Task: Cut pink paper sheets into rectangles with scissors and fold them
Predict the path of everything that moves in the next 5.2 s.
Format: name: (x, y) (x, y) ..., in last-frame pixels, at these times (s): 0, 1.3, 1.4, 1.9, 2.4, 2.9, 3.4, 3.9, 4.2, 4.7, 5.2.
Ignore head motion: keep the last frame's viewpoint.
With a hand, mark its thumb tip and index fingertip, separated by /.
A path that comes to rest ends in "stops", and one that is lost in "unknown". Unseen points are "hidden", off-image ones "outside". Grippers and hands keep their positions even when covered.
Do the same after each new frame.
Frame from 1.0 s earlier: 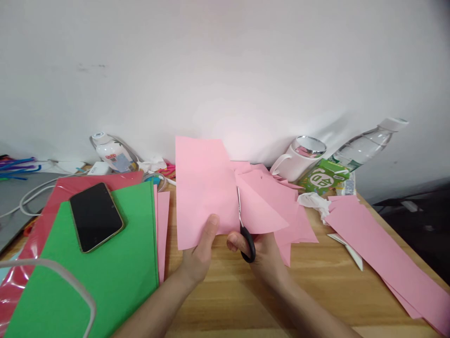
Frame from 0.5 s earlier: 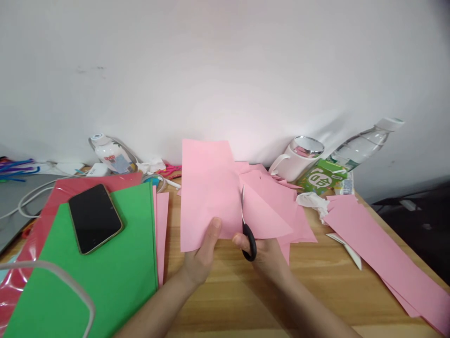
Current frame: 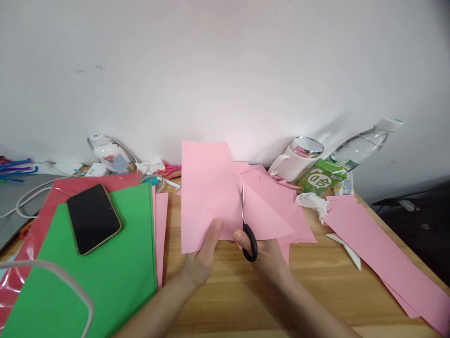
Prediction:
left hand: (219, 219)/(219, 211) (222, 218)/(232, 221) (222, 217)/(234, 225) (221, 218)/(226, 217) (219, 219)/(220, 207) (218, 220)/(216, 205) (220, 221)/(217, 205) (221, 221)/(218, 208) stops
right hand: (230, 233)/(242, 244) (230, 232)/(238, 241) (229, 230)/(237, 242) (229, 230)/(238, 242) (232, 228)/(235, 221) (234, 226)/(240, 225) (234, 225)/(240, 227) (235, 224)/(240, 223) (235, 225)/(241, 222) (234, 223)/(239, 221) (235, 222)/(238, 217)

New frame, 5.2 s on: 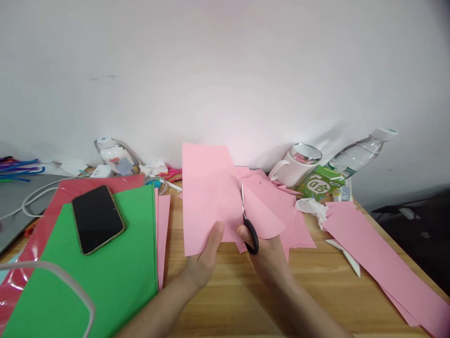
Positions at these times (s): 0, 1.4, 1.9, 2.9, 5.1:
creased pink paper sheet: (219, 200) (220, 201) (220, 201) (219, 200) (229, 176)
black-handled scissors: (246, 221) (245, 221) (246, 221) (245, 220) (271, 214)
left hand: (222, 224)/(218, 213) (222, 223)/(220, 212) (222, 223)/(218, 211) (222, 223)/(220, 212) (178, 228)/(222, 200)
right hand: (236, 224)/(239, 220) (238, 225)/(242, 219) (238, 224)/(242, 219) (237, 224)/(240, 218) (258, 208)/(270, 210)

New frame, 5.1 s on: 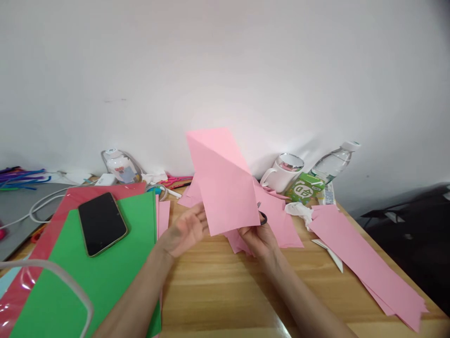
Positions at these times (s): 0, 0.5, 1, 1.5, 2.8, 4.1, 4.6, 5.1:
creased pink paper sheet: (224, 182) (211, 183) (197, 184) hidden hidden (182, 186) (182, 185) hidden
black-handled scissors: (261, 215) (254, 217) (249, 220) (216, 252) (221, 240) stops
left hand: (181, 222)/(217, 202) (225, 222)/(226, 215) (211, 206)/(209, 196) unknown
right hand: (250, 210)/(260, 212) (243, 211)/(249, 207) (237, 213)/(240, 214) (202, 274)/(208, 247) (212, 250)/(209, 232) (211, 253)/(210, 231) (210, 252)/(212, 233) (211, 248)/(211, 234)

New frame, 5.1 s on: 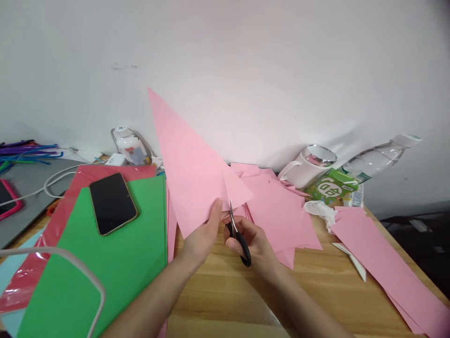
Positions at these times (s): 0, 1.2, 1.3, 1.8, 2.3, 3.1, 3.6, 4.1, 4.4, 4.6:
right hand: (226, 242)/(225, 226) (226, 243)/(227, 226) (227, 243)/(227, 226) (226, 240)/(227, 226) (225, 246)/(232, 228) (225, 243)/(231, 230) (227, 242)/(236, 227) (226, 243)/(235, 226) (226, 240)/(235, 226) (228, 240)/(235, 217)

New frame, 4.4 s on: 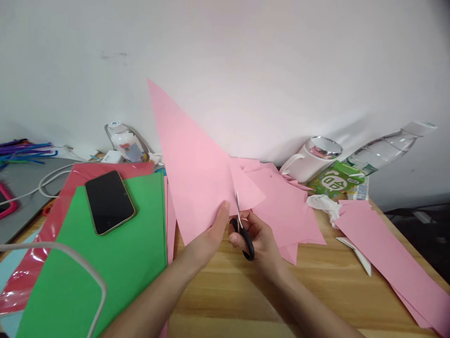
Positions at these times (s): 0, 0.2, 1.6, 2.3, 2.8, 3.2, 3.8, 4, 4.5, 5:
creased pink paper sheet: (198, 172) hidden (201, 174) (208, 177) (207, 176) (207, 176) (207, 176) (211, 179) stops
black-handled scissors: (240, 226) (242, 227) (242, 225) (245, 224) (245, 224) (246, 223) (245, 223) (247, 224) stops
right hand: (227, 239)/(236, 224) (229, 239)/(236, 214) (226, 238)/(236, 213) (229, 237)/(240, 221) (230, 237)/(241, 218) (230, 234)/(241, 218) (228, 234)/(238, 217) (232, 235)/(232, 218) (238, 233)/(229, 208) (236, 234)/(229, 209)

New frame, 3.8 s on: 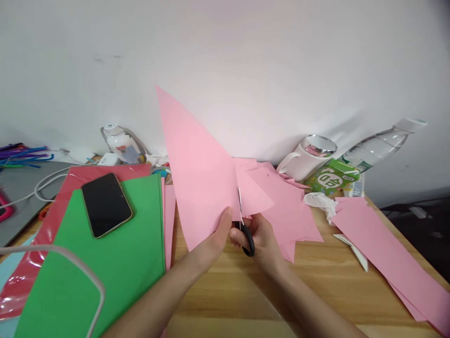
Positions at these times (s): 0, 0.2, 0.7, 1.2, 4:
creased pink paper sheet: (203, 177) (207, 179) (209, 178) (210, 179) (210, 184)
left hand: (226, 208)/(230, 197) (227, 210)/(223, 195) (232, 209)/(223, 196) (231, 210)/(219, 194) (232, 201)/(237, 209)
right hand: (225, 234)/(235, 217) (229, 235)/(229, 218) (233, 233)/(225, 208) (232, 234)/(225, 209) (232, 224)/(236, 218)

